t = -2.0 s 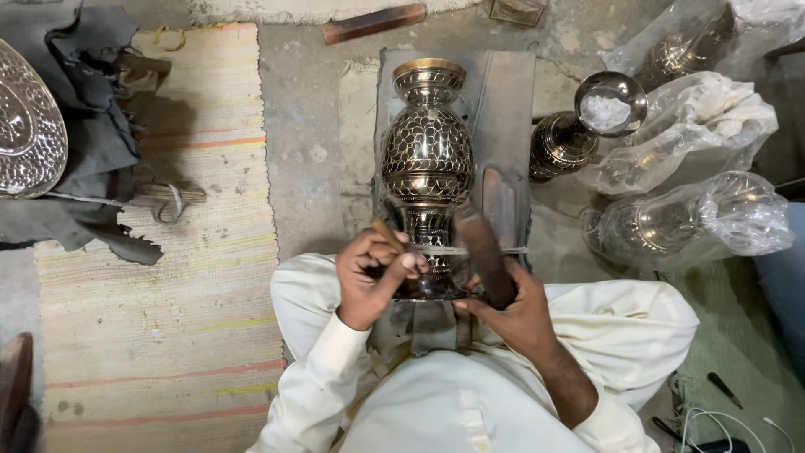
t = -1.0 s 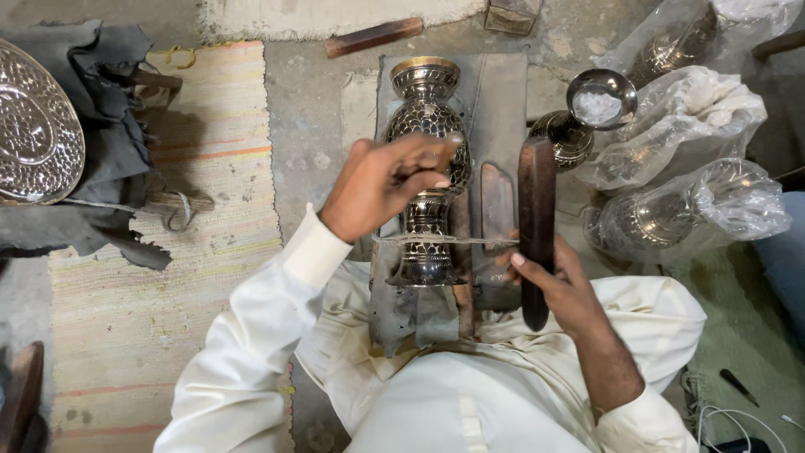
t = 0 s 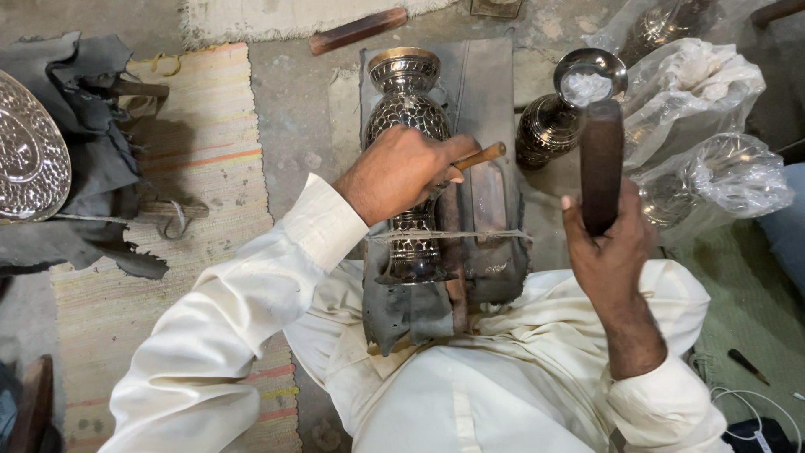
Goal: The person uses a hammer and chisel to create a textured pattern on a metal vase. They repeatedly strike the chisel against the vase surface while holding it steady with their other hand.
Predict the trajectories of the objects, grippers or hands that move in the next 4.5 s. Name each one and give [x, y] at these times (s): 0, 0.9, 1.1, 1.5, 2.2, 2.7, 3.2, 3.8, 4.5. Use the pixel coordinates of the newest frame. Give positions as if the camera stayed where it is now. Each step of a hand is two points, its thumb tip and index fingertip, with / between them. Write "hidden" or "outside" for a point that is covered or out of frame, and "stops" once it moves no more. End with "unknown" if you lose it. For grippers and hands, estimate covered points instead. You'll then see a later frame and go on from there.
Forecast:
dark wooden mallet stick: [600, 174] [603, 171] [576, 178] [617, 171] [609, 176] [641, 170] [568, 188] [531, 230] [562, 201]
left hand: [463, 179]/[468, 146] [465, 179]/[474, 151] [463, 178]/[475, 148] [454, 181]/[468, 152] [456, 181]/[479, 150] [451, 181]/[484, 149] [456, 179]/[480, 155] [457, 183]/[478, 154] [442, 179]/[478, 149]
right hand: [560, 202]/[588, 175] [588, 200]/[614, 182] [586, 200]/[605, 174] [585, 199]/[606, 170] [585, 197]/[611, 175] [579, 198]/[604, 179] [570, 216]/[593, 186] [517, 253]/[519, 233] [560, 232]/[590, 204]

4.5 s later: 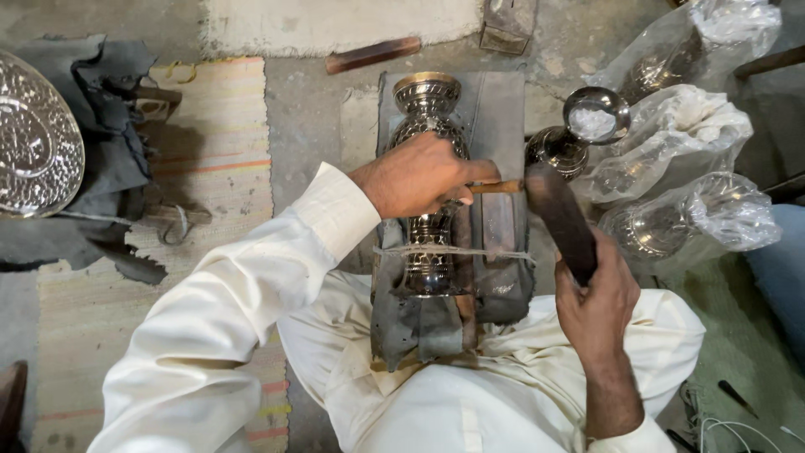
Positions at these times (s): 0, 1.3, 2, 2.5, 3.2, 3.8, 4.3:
small wooden-handled chisel: [487, 187] [480, 187] [486, 190] [485, 189] [488, 189] [485, 142] [486, 173]
dark wooden mallet stick: [565, 226] [557, 227] [628, 231] [559, 230] [564, 229] [561, 252] [557, 223]
left hand: [452, 198]/[490, 172] [461, 203]/[488, 173] [465, 204]/[488, 176] [470, 203]/[494, 174] [474, 203]/[496, 178] [478, 172]/[486, 138] [473, 191]/[490, 164]
right hand: [562, 256]/[592, 230] [553, 262]/[577, 231] [563, 249]/[588, 235] [561, 251]/[585, 234] [564, 250]/[589, 237] [542, 258]/[556, 240] [538, 248]/[553, 233]

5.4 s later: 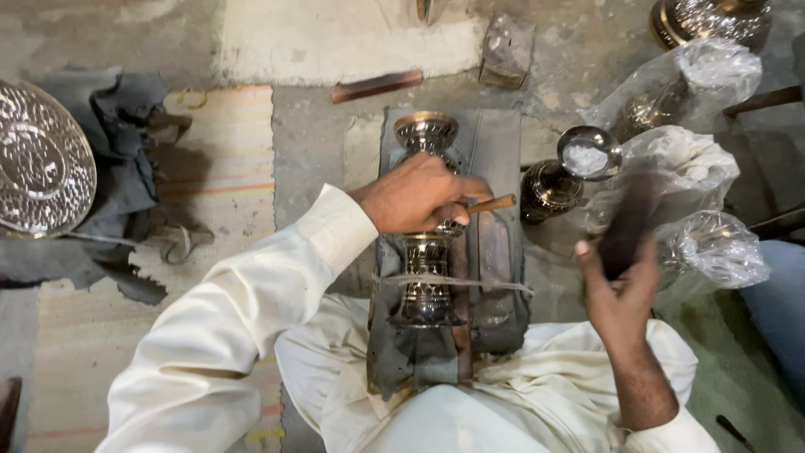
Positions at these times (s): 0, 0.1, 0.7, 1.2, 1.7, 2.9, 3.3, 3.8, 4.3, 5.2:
small wooden-handled chisel: [483, 206] [483, 207] [474, 188] [467, 181] [466, 181] [472, 187] [470, 190] [407, 186] [434, 206] [434, 202]
dark wooden mallet stick: [628, 229] [606, 237] [555, 236] [585, 184] [542, 162] [579, 166] [561, 173] [560, 218] [548, 188] [568, 188]
left hand: [465, 222]/[486, 197] [465, 221]/[487, 196] [462, 210]/[471, 184] [460, 206]/[464, 175] [462, 205]/[463, 173] [465, 206]/[471, 180] [461, 209]/[466, 183] [416, 208]/[410, 176] [427, 216]/[432, 194] [422, 214]/[437, 192]
right hand: [586, 247]/[612, 230] [580, 258]/[600, 232] [550, 268]/[566, 249] [547, 217]/[559, 201] [552, 181]/[562, 167] [580, 200]/[583, 173] [578, 198]/[589, 172] [551, 236]/[533, 223] [537, 219]/[558, 186] [580, 203]/[571, 163]

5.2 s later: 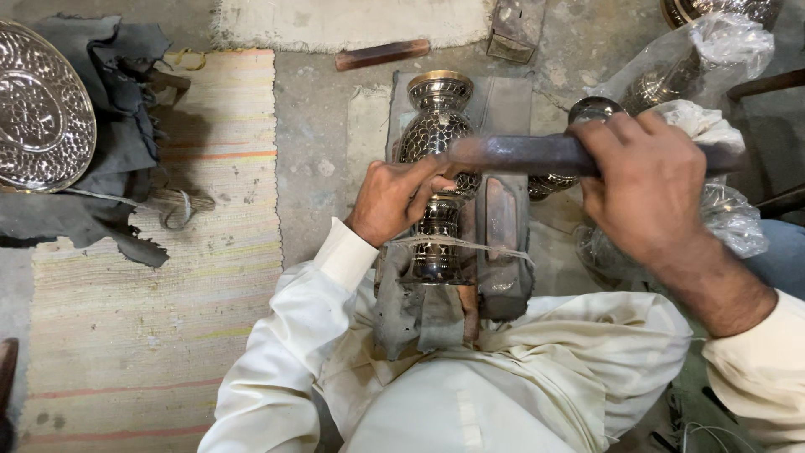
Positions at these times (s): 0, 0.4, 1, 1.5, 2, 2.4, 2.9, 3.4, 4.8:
small wooden-handled chisel: [443, 170] [454, 170] [456, 170] [456, 173] [446, 159] [461, 171] [467, 170] [470, 169] [449, 146]
dark wooden mallet stick: [579, 156] [589, 142] [570, 159] [594, 149] [574, 160] [585, 175] [603, 157] [582, 171] [592, 189]
left hand: [430, 182]/[447, 159] [429, 182]/[449, 155] [428, 183]/[452, 159] [429, 183]/[453, 157] [448, 176]/[453, 152] [437, 179]/[461, 156] [439, 177]/[466, 154] [435, 178]/[469, 154] [445, 165]/[456, 141]
right hand: [589, 172]/[584, 130] [594, 180]/[591, 138] [591, 176]/[600, 139] [599, 184]/[601, 147] [597, 191]/[598, 153] [590, 187]/[597, 157] [599, 191]/[599, 152] [596, 192]/[607, 159] [597, 218]/[601, 176]

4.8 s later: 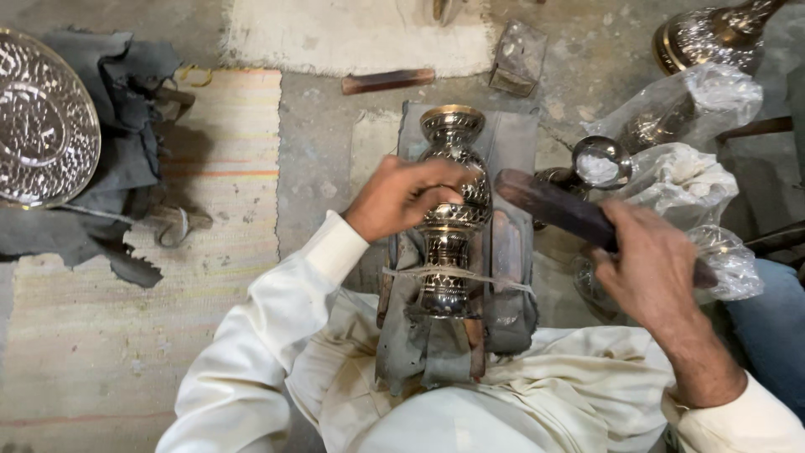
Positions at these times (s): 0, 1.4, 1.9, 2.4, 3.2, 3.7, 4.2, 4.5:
small wooden-handled chisel: [458, 177] [426, 220] [472, 203] [470, 206] [476, 203] [484, 204] stops
dark wooden mallet stick: [594, 224] [500, 295] [539, 265] [579, 228] [588, 216] [590, 213] [623, 207] [585, 228]
left hand: [453, 195]/[466, 173] [438, 237]/[438, 212] [467, 219]/[477, 191] [459, 216]/[475, 192] [451, 209]/[483, 187] [461, 213]/[483, 193] stops
right hand: [598, 252]/[603, 212] [471, 326]/[480, 312] [523, 294]/[528, 278] [590, 247]/[588, 204] [600, 227]/[609, 196] [595, 229]/[612, 203] [598, 240]/[615, 212] [597, 246]/[613, 219]

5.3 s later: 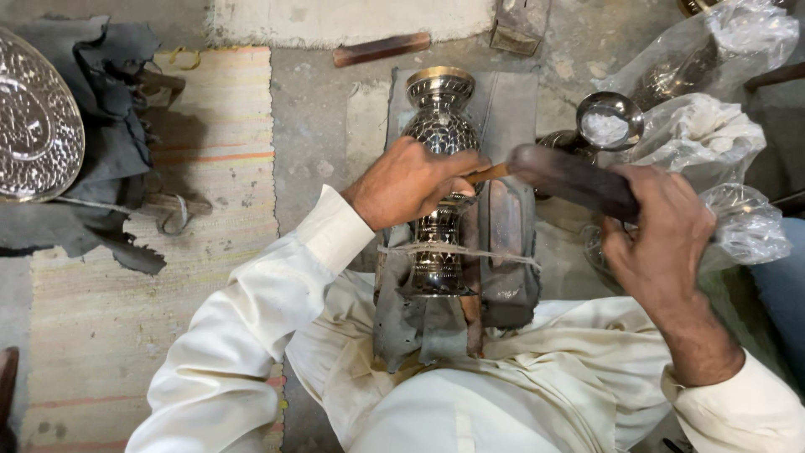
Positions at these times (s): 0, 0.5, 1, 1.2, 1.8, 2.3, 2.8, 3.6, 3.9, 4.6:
small wooden-handled chisel: [482, 175] [485, 174] [456, 170] [460, 171] [464, 173] [463, 176] [462, 178] [465, 172] [468, 178] [473, 176]
dark wooden mallet stick: [591, 187] [614, 179] [568, 180] [610, 152] [601, 150] [604, 176] [603, 178] [590, 175] [585, 176] [602, 186]
left hand: [474, 190]/[482, 164] [462, 189]/[482, 164] [451, 188]/[460, 158] [443, 186]/[457, 159] [439, 184]/[462, 157] [428, 185]/[465, 159] [432, 184]/[464, 162] [454, 186]/[465, 161] [438, 186]/[467, 164] [446, 181]/[477, 160]
right hand: [609, 210]/[626, 180] [611, 205]/[634, 179] [566, 214]/[587, 185] [585, 179]/[607, 147] [609, 182]/[607, 140] [614, 186]/[621, 151] [616, 196]/[616, 155] [578, 196]/[609, 177] [606, 198]/[602, 160] [618, 203]/[618, 163]

